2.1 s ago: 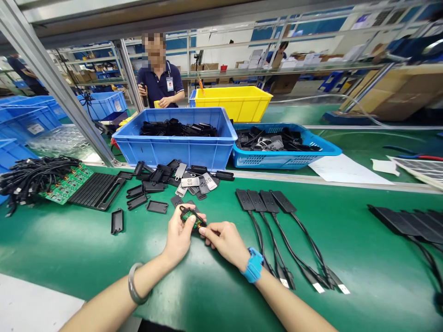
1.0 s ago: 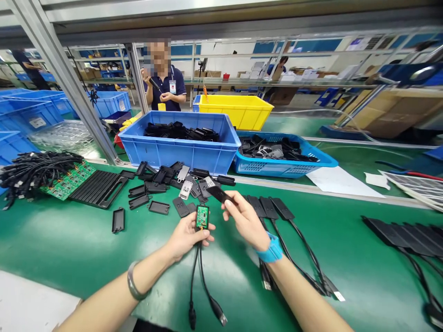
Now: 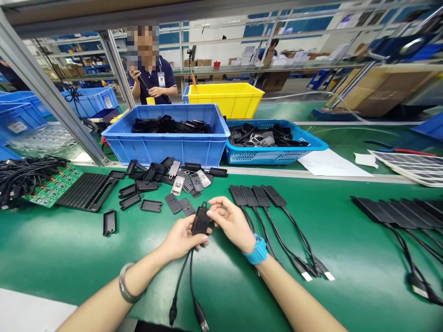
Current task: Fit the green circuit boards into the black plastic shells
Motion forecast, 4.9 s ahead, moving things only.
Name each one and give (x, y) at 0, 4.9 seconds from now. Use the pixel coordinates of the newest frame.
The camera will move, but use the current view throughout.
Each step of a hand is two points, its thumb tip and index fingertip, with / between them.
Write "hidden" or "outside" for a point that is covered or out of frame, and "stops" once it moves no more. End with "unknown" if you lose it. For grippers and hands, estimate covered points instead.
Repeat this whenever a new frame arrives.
left hand: (212, 237)/(211, 222) (186, 231)/(189, 205)

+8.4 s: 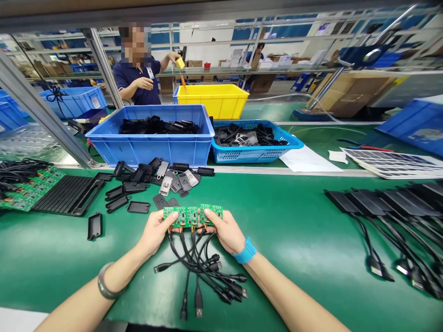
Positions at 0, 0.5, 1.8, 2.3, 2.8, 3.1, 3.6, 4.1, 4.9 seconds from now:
strip of green circuit boards with cables: (192, 217) (186, 217) (185, 223) (191, 226) (194, 224) (197, 220) (195, 215) (197, 223) (202, 218)
left hand: (180, 214)/(184, 216) (178, 215)/(171, 192) (171, 224)/(169, 219) (186, 220)/(187, 223) (195, 226)/(188, 227) (187, 217)/(192, 216) (183, 212)/(184, 215) (193, 226)/(193, 223) (212, 237)/(204, 225)
right hand: (203, 208)/(195, 212) (206, 209)/(193, 208) (199, 214)/(195, 213) (191, 224)/(185, 221) (193, 218)/(191, 219) (196, 215)/(191, 216) (201, 211)/(196, 207) (192, 220)/(190, 213) (201, 215)/(197, 202)

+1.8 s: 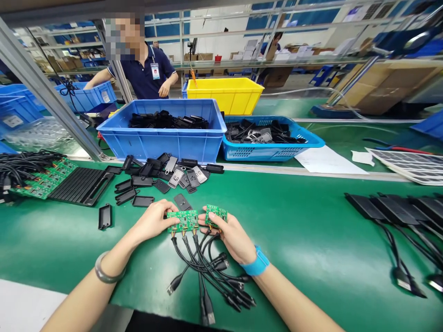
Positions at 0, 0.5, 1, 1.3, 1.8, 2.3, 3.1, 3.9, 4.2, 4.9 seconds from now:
strip of green circuit boards with cables: (193, 219) (200, 223) (203, 221) (205, 217) (204, 211) (205, 220) (210, 215) (103, 180) (114, 183) (114, 183)
black plastic shell base: (105, 217) (105, 217) (105, 217) (105, 217) (105, 217) (105, 217) (105, 217) (105, 217) (105, 217) (173, 204)
left hand: (178, 219)/(177, 214) (195, 217)/(195, 220) (203, 223)/(196, 223) (195, 213)/(200, 213) (191, 209)/(192, 211) (201, 222)/(201, 220) (222, 235)/(212, 222) (109, 191)/(103, 189) (105, 192)/(97, 182) (186, 210)/(180, 203)
right hand: (208, 211)/(203, 209) (199, 220)/(193, 218) (202, 215)/(199, 216) (205, 212)/(200, 213) (210, 208)/(205, 204) (200, 216)/(198, 210) (211, 212)/(206, 198) (220, 209)/(213, 212) (216, 212)/(212, 215) (218, 214)/(216, 210)

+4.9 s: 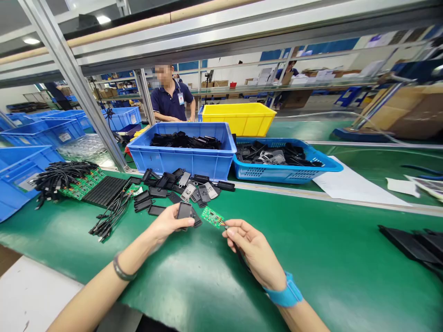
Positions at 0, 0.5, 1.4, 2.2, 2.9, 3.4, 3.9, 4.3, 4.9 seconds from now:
green circuit board with two cables: (213, 218) (203, 222) (200, 226) (197, 225) (197, 227) (197, 229) (185, 214) (193, 214) hidden
black plastic shell base: (185, 214) (199, 221) (198, 226) (195, 224) (194, 225) (194, 226) (183, 214) (191, 215) (203, 229)
black plastic shell cover: hidden hidden hidden hidden hidden hidden (202, 194) (202, 193) (203, 227)
left hand: (196, 220)/(191, 215) (209, 231)/(205, 215) (204, 220)/(204, 219) (200, 218)/(198, 219) (200, 220)/(195, 217) (199, 222)/(195, 219) (190, 209)/(191, 213) (202, 224)/(197, 208) (213, 252)/(215, 226)
right hand: (226, 227)/(224, 224) (216, 232)/(220, 233) (207, 238)/(214, 239) (204, 239)/(212, 240) (206, 238)/(206, 251) (207, 236)/(209, 252) (204, 204)/(204, 207) (208, 193)/(205, 182) (210, 225)/(213, 218)

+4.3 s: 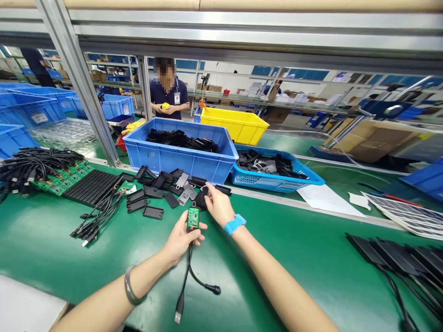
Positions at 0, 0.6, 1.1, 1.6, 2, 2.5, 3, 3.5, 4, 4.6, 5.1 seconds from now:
black plastic shell base: (193, 219) (205, 235) (208, 236) (210, 230) (256, 221) (260, 224) stops
black plastic shell cover: (202, 196) (207, 234) (209, 235) (211, 229) (256, 220) (260, 223) stops
green circuit board with two cables: hidden hidden hidden hidden hidden (122, 170) (230, 206) (204, 229) (205, 226) (198, 228) (199, 234)
black plastic shell base: (153, 212) (153, 212) (153, 212) (153, 212) (153, 212) (153, 212) (158, 209) (200, 234) stops
left hand: (204, 229)/(196, 212) (216, 259)/(214, 232) (216, 250)/(215, 226) (216, 260)/(208, 215) (121, 200)/(120, 193) (124, 181)/(116, 174) (158, 214)/(166, 203) (210, 248)/(203, 222) (202, 233)/(201, 221) (201, 223)/(200, 221) (202, 226)/(200, 221)
right hand: (207, 197)/(205, 185) (213, 231)/(214, 223) (217, 225)/(210, 224) (210, 235)/(212, 212) (238, 226)/(236, 211) (211, 236)/(202, 231) (237, 219)/(225, 220) (227, 241)/(212, 235) (226, 244)/(212, 234) (214, 248)/(202, 237) (204, 243)/(208, 253)

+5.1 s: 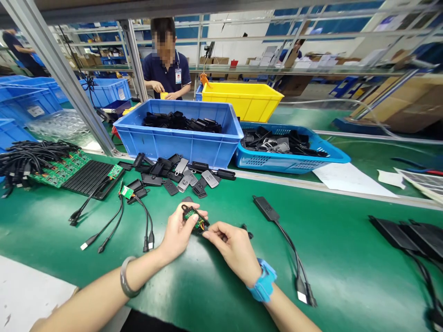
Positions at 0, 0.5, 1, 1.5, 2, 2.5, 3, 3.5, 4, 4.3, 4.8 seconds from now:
green circuit board with two cables: (197, 221) (195, 221) (181, 207) (197, 212) hidden hidden hidden hidden hidden hidden hidden
black plastic shell base: (195, 219) (192, 220) (178, 209) (193, 214) (206, 223) (206, 225) (225, 206) (258, 210) stops
black plastic shell cover: hidden (198, 190) (198, 189) (214, 207) (207, 221) (206, 224) (225, 205) (258, 209) stops
green circuit board with two cables: (127, 192) (127, 192) (127, 192) (127, 192) (127, 192) (127, 192) (127, 192) (139, 180) (230, 199) (227, 200) (203, 213)
black plastic shell base: hidden hidden hidden hidden (140, 193) (140, 193) (140, 193) (137, 189) (134, 185) (163, 197) (194, 213)
left hand: (200, 214)/(198, 208) (197, 215)/(195, 211) (188, 202)/(187, 203) (208, 229)/(205, 215) (216, 240)/(213, 223) (209, 238)/(210, 214) (199, 226)/(199, 202) (144, 199)/(149, 189) (137, 194)/(142, 191) (171, 195)/(168, 192) (195, 211)/(201, 205)
right hand: (203, 230)/(208, 240) (200, 228)/(207, 239) (196, 199)/(197, 196) (225, 195)/(219, 188) (212, 213)/(213, 210) (211, 214)/(204, 217) (226, 215)/(227, 193) (208, 223)/(200, 216) (232, 204)/(221, 202) (231, 215)/(227, 194) (215, 225)/(206, 208)

